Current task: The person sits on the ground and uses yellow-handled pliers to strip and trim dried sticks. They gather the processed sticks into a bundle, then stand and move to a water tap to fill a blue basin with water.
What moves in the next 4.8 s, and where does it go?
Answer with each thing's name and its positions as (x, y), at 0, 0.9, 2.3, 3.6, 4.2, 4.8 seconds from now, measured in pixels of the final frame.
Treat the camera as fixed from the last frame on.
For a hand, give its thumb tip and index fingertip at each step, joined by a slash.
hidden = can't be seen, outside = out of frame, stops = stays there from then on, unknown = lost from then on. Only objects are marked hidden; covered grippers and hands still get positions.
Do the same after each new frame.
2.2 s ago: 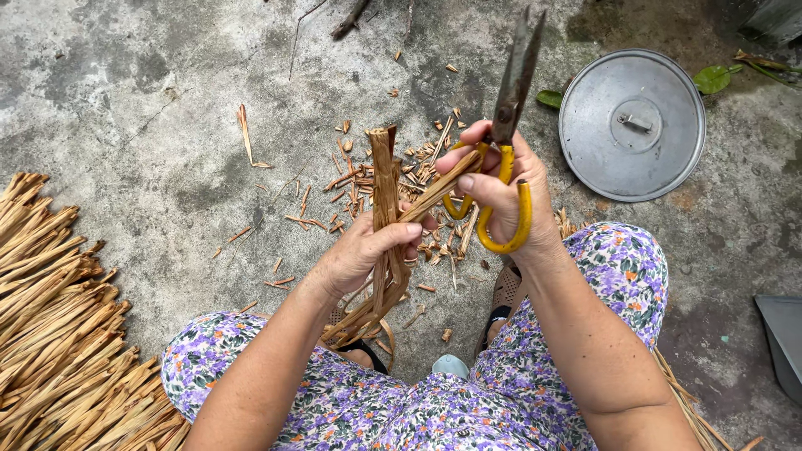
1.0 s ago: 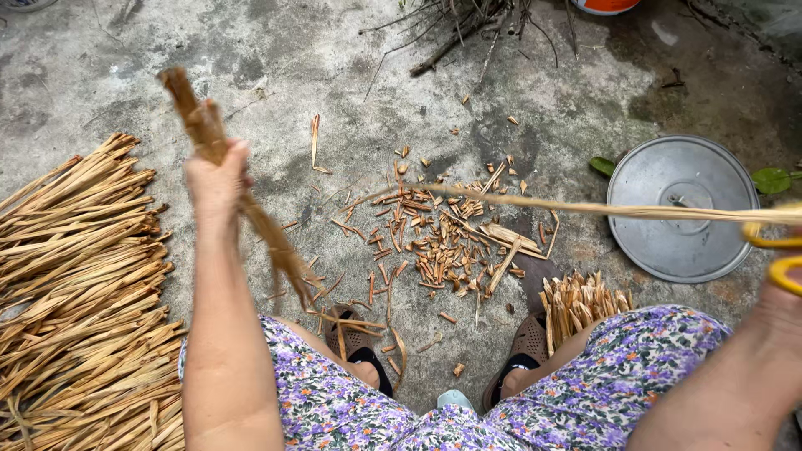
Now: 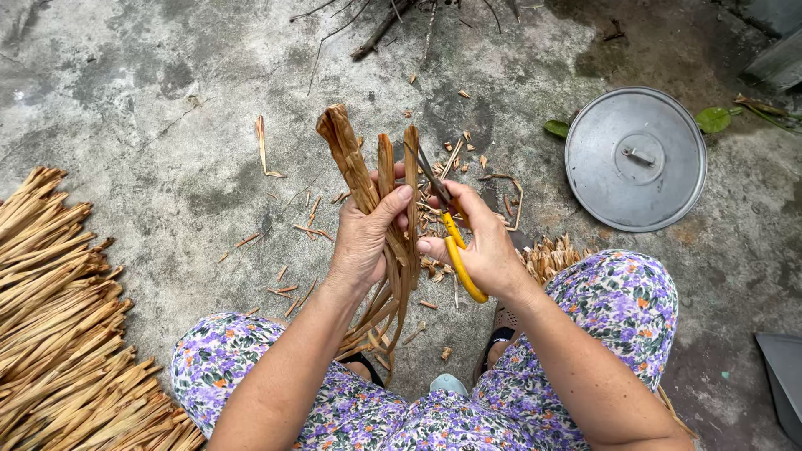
yellow-handled scissors: (449, 223) (482, 190) (466, 203) (488, 195) (441, 230) (460, 220)
small handful of dried stalks: (380, 225) (386, 227) (382, 228) (393, 237) stops
left hand: (406, 193)/(403, 173) (411, 199)/(414, 188) (407, 206)/(407, 188) (421, 218)/(420, 206) (408, 205)/(406, 200) (409, 206)/(408, 200)
right hand: (417, 246)/(438, 182) (447, 203)/(458, 181) (436, 218)/(456, 166) (449, 216)/(468, 166) (407, 254)/(435, 192) (430, 226)/(442, 199)

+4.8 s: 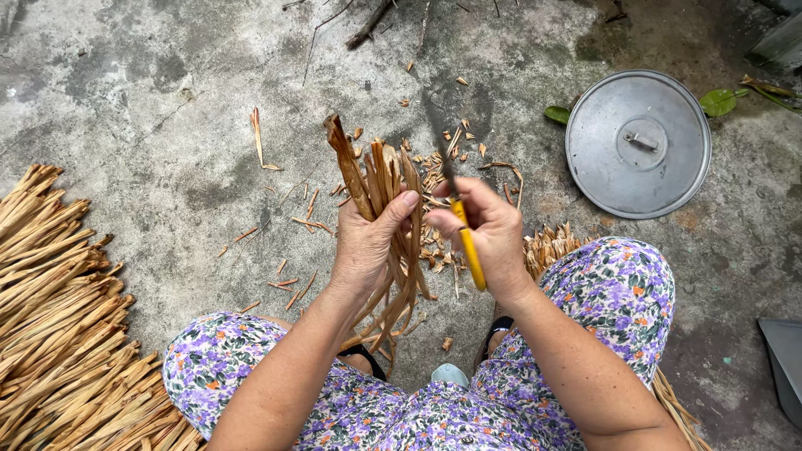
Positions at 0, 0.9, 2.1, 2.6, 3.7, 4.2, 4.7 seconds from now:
yellow-handled scissors: (459, 210) (485, 173) (437, 219) (442, 214) (550, 201) (609, 229) outside
small handful of dried stalks: (386, 225) (396, 224) (384, 218) (387, 220) (386, 167) (568, 228) (754, 290)
left hand: (407, 198)/(406, 192) (429, 209)/(430, 201) (400, 192)/(396, 184) (405, 199)/(401, 191) (426, 167)/(424, 158) unknown
right hand: (428, 217)/(440, 190) (454, 200)/(461, 161) (406, 241)/(428, 190) (411, 236)/(429, 195) (491, 252)/(534, 159) (556, 219)/(570, 200) outside

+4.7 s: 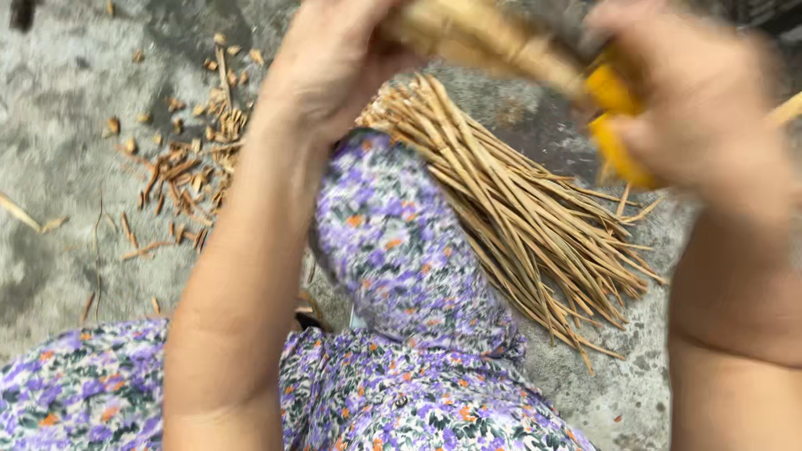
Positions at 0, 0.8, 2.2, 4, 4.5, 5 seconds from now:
yellow-handled scissors: (608, 100) (491, 188) (449, 144) (2, 418) outside outside
large bundle of trimmed dried stalks: (514, 207) (514, 207) (452, 181) (340, 162) stops
left hand: outside (405, 177)/(372, 182) (440, 168)/(425, 169) (120, 323)/(76, 311) (245, 442)/outside (74, 397)/(27, 409)
right hand: (576, 114)/(596, 50) (474, 200)/(492, 175) (429, 149)/(434, 133) unknown

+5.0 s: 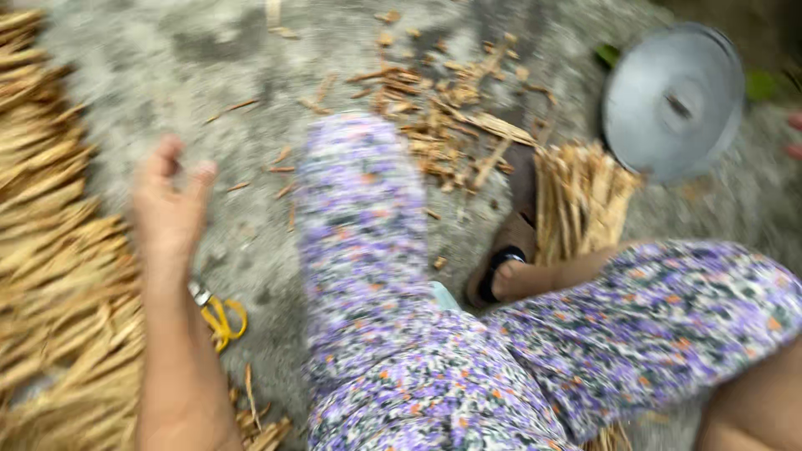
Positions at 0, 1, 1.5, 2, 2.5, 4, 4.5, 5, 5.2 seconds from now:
large bundle of trimmed dried stalks: (579, 207) (554, 252) (544, 257) (553, 243) (541, 240) outside (695, 25) (591, 123) (583, 158)
left hand: (218, 164)/(181, 139) (581, 240)/(502, 204) (581, 247)/(525, 216) (586, 224)/(565, 214) (561, 226)/(543, 219) outside (698, 23)/(696, 26) (584, 120)/(563, 126) (573, 158)/(560, 158)
right hand: outside (586, 209)/(598, 221) (586, 220)/(569, 235) (579, 203)/(556, 229) (559, 209)/(546, 233) outside (754, 22)/(684, 55) (709, 111)/(638, 115) (735, 146)/(625, 157)

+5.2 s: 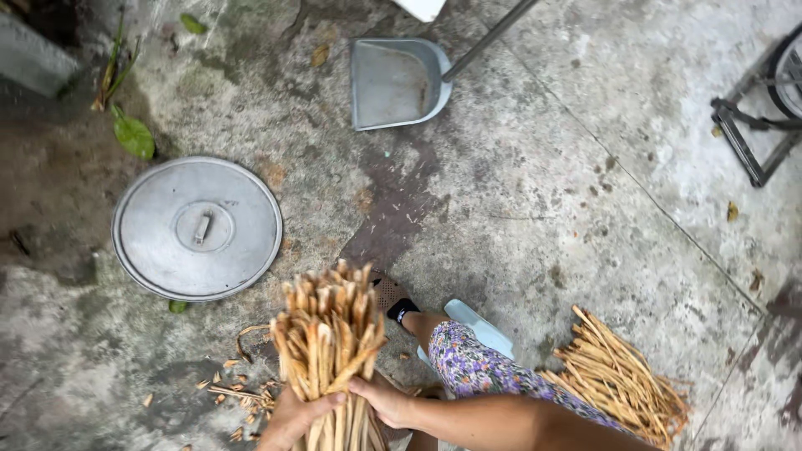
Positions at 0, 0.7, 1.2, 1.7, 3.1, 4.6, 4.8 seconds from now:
large bundle of trimmed dried stalks: (331, 370) (319, 332) (309, 441) (461, 386) outside outside outside
left hand: (345, 395)/(319, 354) (314, 421)/(290, 328) outside/(268, 436) outside/(372, 351) outside outside outside
right hand: (338, 375)/(323, 350) (381, 419)/(324, 340) outside/(335, 449) outside/(483, 390) outside outside outside

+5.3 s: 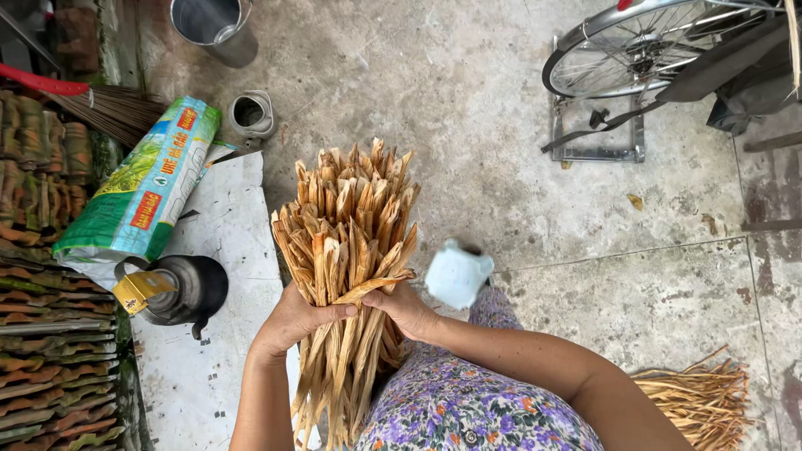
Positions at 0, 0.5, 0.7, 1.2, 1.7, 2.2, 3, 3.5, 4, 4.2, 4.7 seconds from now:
large bundle of trimmed dried stalks: (342, 276) (360, 208) (387, 164) (406, 134) (384, 142) (362, 110) outside outside outside outside outside
left hand: (355, 311)/(344, 265) (378, 235)/(360, 199) (411, 183)/(385, 154) (436, 143)/(397, 121) (409, 152)/(375, 130) (384, 117)/(353, 94) outside outside outside outside outside
right hand: (371, 298)/(362, 268) (389, 226)/(367, 213) (418, 182)/(392, 183) (438, 156)/(413, 169) (418, 152)/(392, 159) (394, 120)/(372, 131) outside/(370, 8) outside outside outside outside

